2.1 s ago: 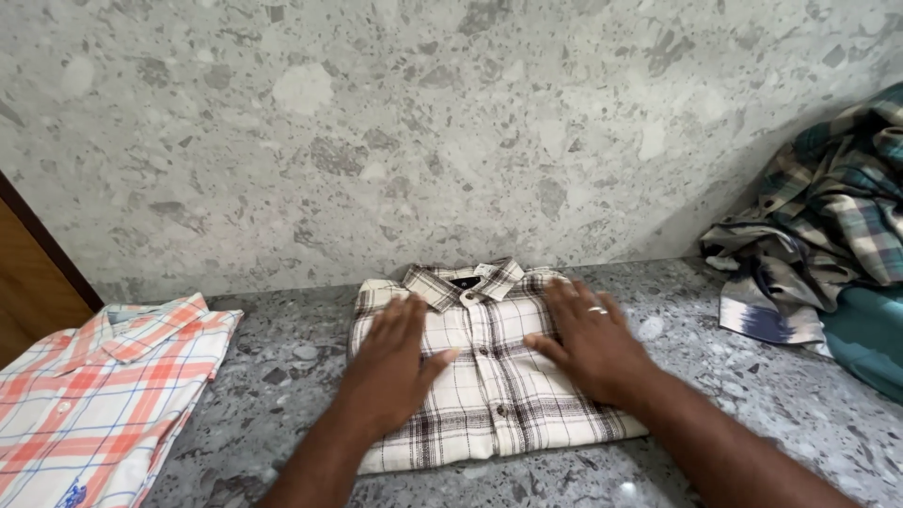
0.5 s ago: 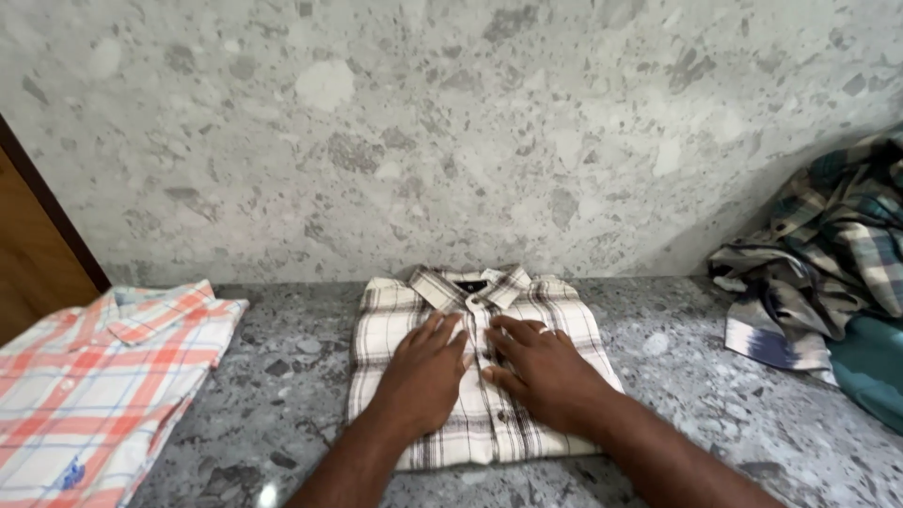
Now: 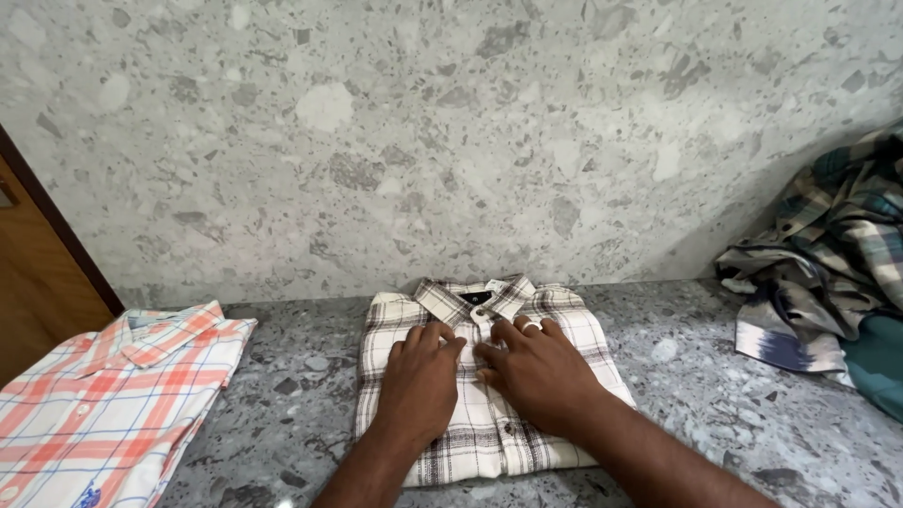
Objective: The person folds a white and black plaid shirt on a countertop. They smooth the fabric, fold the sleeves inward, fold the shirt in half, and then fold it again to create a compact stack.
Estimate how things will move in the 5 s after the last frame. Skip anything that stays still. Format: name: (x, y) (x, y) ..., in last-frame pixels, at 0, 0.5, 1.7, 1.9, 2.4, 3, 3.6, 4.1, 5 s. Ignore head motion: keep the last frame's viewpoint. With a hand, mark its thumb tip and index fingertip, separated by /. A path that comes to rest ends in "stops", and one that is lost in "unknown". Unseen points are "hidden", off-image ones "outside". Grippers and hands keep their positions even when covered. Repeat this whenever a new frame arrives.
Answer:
left hand: (450, 366)/(462, 347) (441, 374)/(467, 343) (469, 361)/(478, 317) (489, 367)/(484, 325) (510, 397)/(479, 347) (479, 381)/(460, 338) (456, 359)/(419, 318) (433, 342)/(404, 308) (429, 344)/(389, 308)
right hand: (477, 380)/(479, 352) (479, 372)/(478, 354) (474, 400)/(476, 335) (498, 377)/(488, 336) (518, 340)/(535, 298) (478, 371)/(494, 320) (523, 347)/(547, 298) (516, 357)/(544, 299) (552, 346)/(589, 298)

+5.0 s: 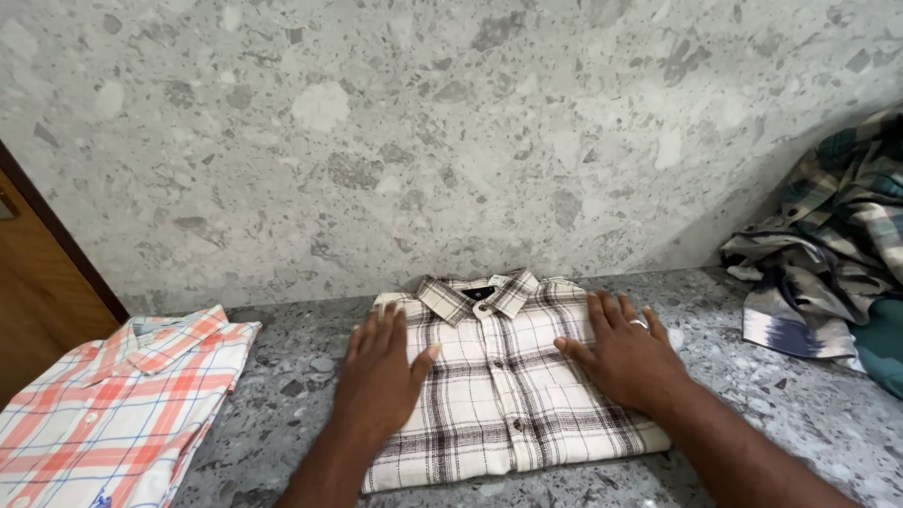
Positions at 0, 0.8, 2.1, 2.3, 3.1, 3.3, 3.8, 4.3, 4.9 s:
left hand: (435, 345)/(394, 310) (433, 349)/(394, 313) (452, 351)/(414, 306) (494, 379)/(465, 332) (410, 343)/(362, 309) (453, 351)/(408, 309) (494, 373)/(458, 333) (427, 339)/(389, 310) (496, 382)/(470, 339)
right hand: (557, 342)/(592, 294) (541, 349)/(560, 297) (542, 343)/(563, 297) (495, 383)/(513, 331) (555, 337)/(583, 293) (542, 346)/(571, 293) (506, 373)/(519, 319) (535, 341)/(559, 293) (505, 382)/(527, 326)

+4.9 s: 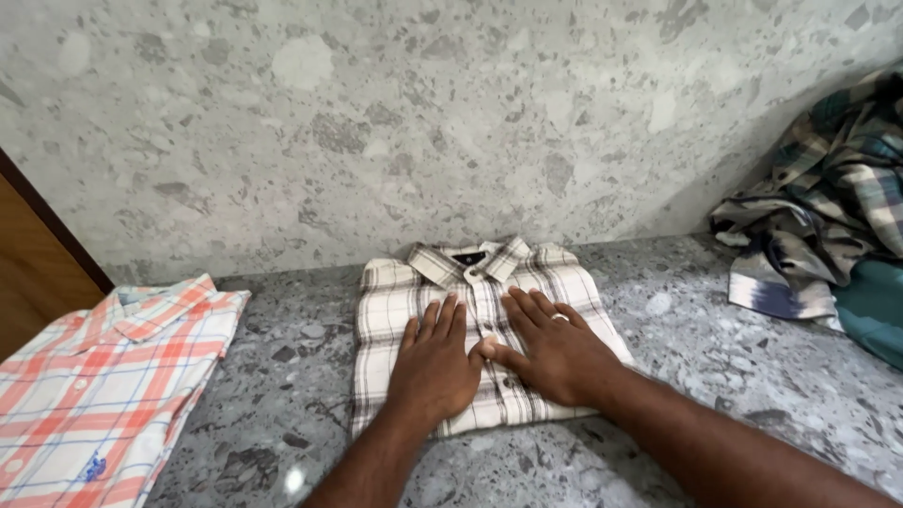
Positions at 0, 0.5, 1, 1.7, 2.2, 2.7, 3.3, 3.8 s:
white and black plaid shirt: (488, 336) (488, 336) (488, 336) (481, 343) (472, 360) (423, 388) (65, 419) (24, 430)
left hand: (481, 345)/(456, 304) (417, 324)/(382, 289) (383, 316)/(330, 290) (387, 311)/(340, 286) (390, 353)/(371, 287) (332, 360)/(323, 274) outside outside
right hand: (490, 344)/(513, 291) (528, 335)/(547, 284) (553, 319)/(584, 274) (566, 294)/(588, 259) (533, 335)/(525, 261) (504, 337)/(499, 252) (216, 334)/(228, 245) (141, 422)/(164, 339)

